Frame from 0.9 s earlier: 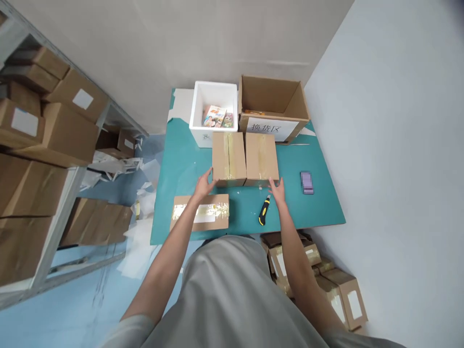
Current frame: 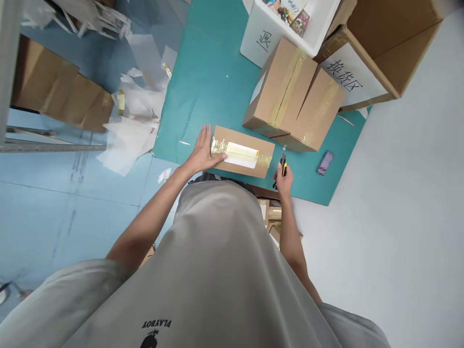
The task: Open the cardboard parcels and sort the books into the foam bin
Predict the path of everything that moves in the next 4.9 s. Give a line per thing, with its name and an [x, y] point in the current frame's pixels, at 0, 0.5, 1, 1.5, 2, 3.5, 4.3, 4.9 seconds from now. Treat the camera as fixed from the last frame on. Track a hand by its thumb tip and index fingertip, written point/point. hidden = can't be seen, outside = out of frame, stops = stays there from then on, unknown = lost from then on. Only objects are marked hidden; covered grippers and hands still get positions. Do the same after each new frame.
small cardboard parcel with white label: [241, 152] [239, 154] [239, 153] [239, 152] [242, 156] [250, 162] [255, 165] [255, 164]
black and yellow utility knife: [281, 167] [237, 157] [231, 154] [225, 151] [251, 161] [287, 176] [291, 187] [292, 188]
left hand: [226, 160]/[212, 126] [221, 164]/[218, 136] unknown
right hand: [279, 165]/[276, 169] [231, 159]/[238, 157] [223, 156]/[233, 153] [222, 152]/[227, 149] [249, 159]/[245, 159] [283, 176]/[276, 175] [286, 184]/[285, 184] [287, 186]/[289, 188]

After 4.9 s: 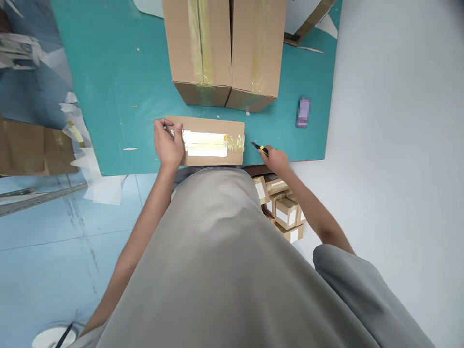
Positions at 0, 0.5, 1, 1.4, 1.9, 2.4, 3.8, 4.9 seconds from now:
small cardboard parcel with white label: [207, 141] [194, 138] [222, 132] [212, 136] [212, 134] [212, 135] [198, 144] [195, 140]
black and yellow utility knife: [267, 153] [242, 143] [259, 127] [225, 137] [197, 155] [197, 170] [238, 145] [236, 149]
left hand: [177, 125]/[171, 125] [145, 125]/[134, 122] [191, 120]/[191, 108] [194, 125]/[190, 120] [193, 127]/[189, 120] [192, 125]/[189, 120] [173, 150]/[159, 117] [223, 148]/[227, 129]
right hand: [259, 152]/[265, 154] [231, 140]/[238, 146] [246, 129]/[256, 134] [224, 142]/[224, 137] [195, 158]/[192, 139] [203, 178]/[199, 165] [238, 147]/[239, 139] [237, 154]/[238, 136]

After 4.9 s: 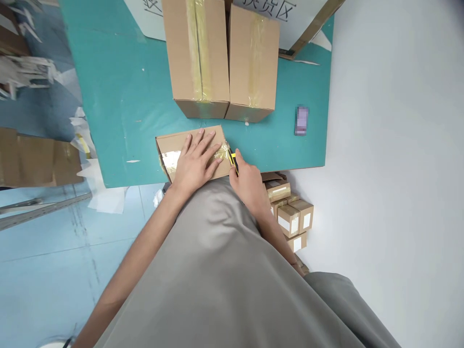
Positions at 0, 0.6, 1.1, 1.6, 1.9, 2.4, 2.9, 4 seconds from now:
small cardboard parcel with white label: [194, 155] [191, 157] [173, 163] [230, 156] [227, 158] [224, 157] [225, 156] [188, 162]
black and yellow utility knife: [234, 161] [237, 177] [220, 155] [268, 153] [259, 144] [216, 161] [210, 162] [211, 160]
left hand: [222, 161]/[225, 143] [214, 163]/[216, 142] [148, 178]/[139, 153] [201, 166]/[195, 148] [205, 166]/[204, 156] [203, 167]/[203, 155] [204, 167]/[203, 154] [158, 155]/[150, 155]
right hand: [235, 167]/[237, 149] [240, 182]/[240, 167] [216, 150]/[216, 151] [265, 150]/[265, 149] [255, 151]/[256, 143] [215, 165]/[218, 158] [211, 164]/[215, 160] [203, 164]/[205, 164]

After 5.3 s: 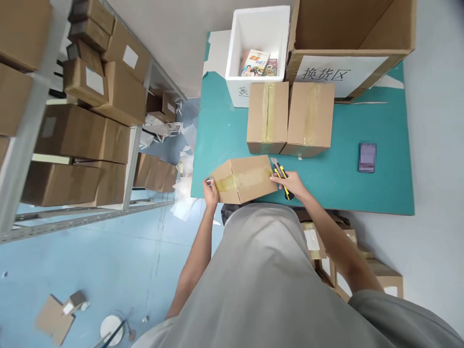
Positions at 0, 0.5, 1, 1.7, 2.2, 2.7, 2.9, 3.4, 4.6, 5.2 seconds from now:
small cardboard parcel with white label: [243, 180] [284, 179] [281, 178] [280, 179] [278, 178] [254, 175] [252, 176] [249, 177] [250, 176] [253, 178]
black and yellow utility knife: [282, 179] [322, 172] [273, 193] [268, 207] [316, 175] [283, 180] [279, 178] [273, 169] [308, 185] [308, 185]
left hand: [214, 179]/[212, 178] [248, 171]/[246, 158] [260, 174]/[260, 168] [259, 174]/[259, 167] [252, 171]/[252, 166] [256, 174]/[246, 159] [259, 176]/[250, 160] [259, 177]/[249, 161] [226, 185]/[220, 176] [225, 186]/[230, 175]
right hand: [270, 179]/[275, 180] [311, 175]/[316, 176] [273, 194]/[272, 187] [268, 214]/[269, 208] [314, 179]/[316, 175] [282, 183]/[282, 173] [280, 182]/[278, 167] [272, 181]/[275, 164] [277, 173]/[276, 165] [283, 178]/[280, 174]

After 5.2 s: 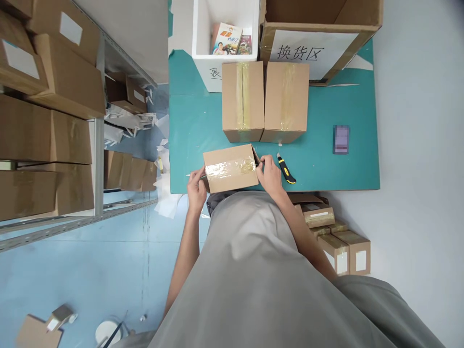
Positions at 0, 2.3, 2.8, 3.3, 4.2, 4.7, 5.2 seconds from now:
small cardboard parcel with white label: [231, 168] [234, 167] [234, 168] [233, 168] [219, 170] [207, 168] [210, 166]
left hand: [202, 179]/[207, 167] [206, 173]/[205, 177] [218, 182]/[213, 170] [218, 186]/[213, 179] [207, 181]/[207, 182] [203, 185]/[208, 183] [209, 182]/[215, 180]
right hand: [262, 166]/[259, 161] [279, 154]/[275, 161] [271, 162]/[269, 163] [260, 164]/[266, 149] [212, 185]/[213, 183] stops

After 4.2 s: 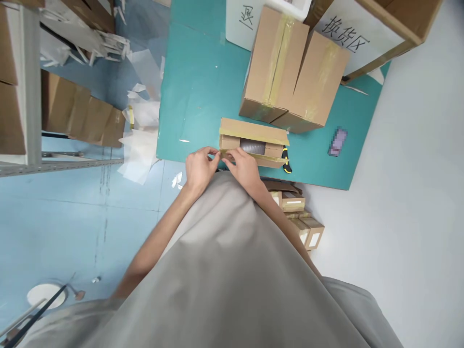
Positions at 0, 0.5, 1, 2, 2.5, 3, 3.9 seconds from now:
small cardboard parcel with white label: [252, 145] [239, 139] [237, 138] [252, 138] [253, 140] [256, 142] [251, 138]
strip of yellowish packing tape: [254, 158] [252, 156] [254, 155] [256, 146] [268, 156] [383, 198] hidden
left hand: [220, 153]/[219, 154] [217, 157]/[221, 156] [220, 155]/[227, 154] [225, 149]/[227, 148] [226, 149]/[224, 148] [223, 148]/[222, 146] unknown
right hand: [224, 159]/[224, 157] [220, 156]/[220, 158] [224, 155]/[223, 157] [225, 145]/[226, 147] [260, 153]/[258, 155] [386, 217]/[376, 218] [201, 131]/[197, 132]

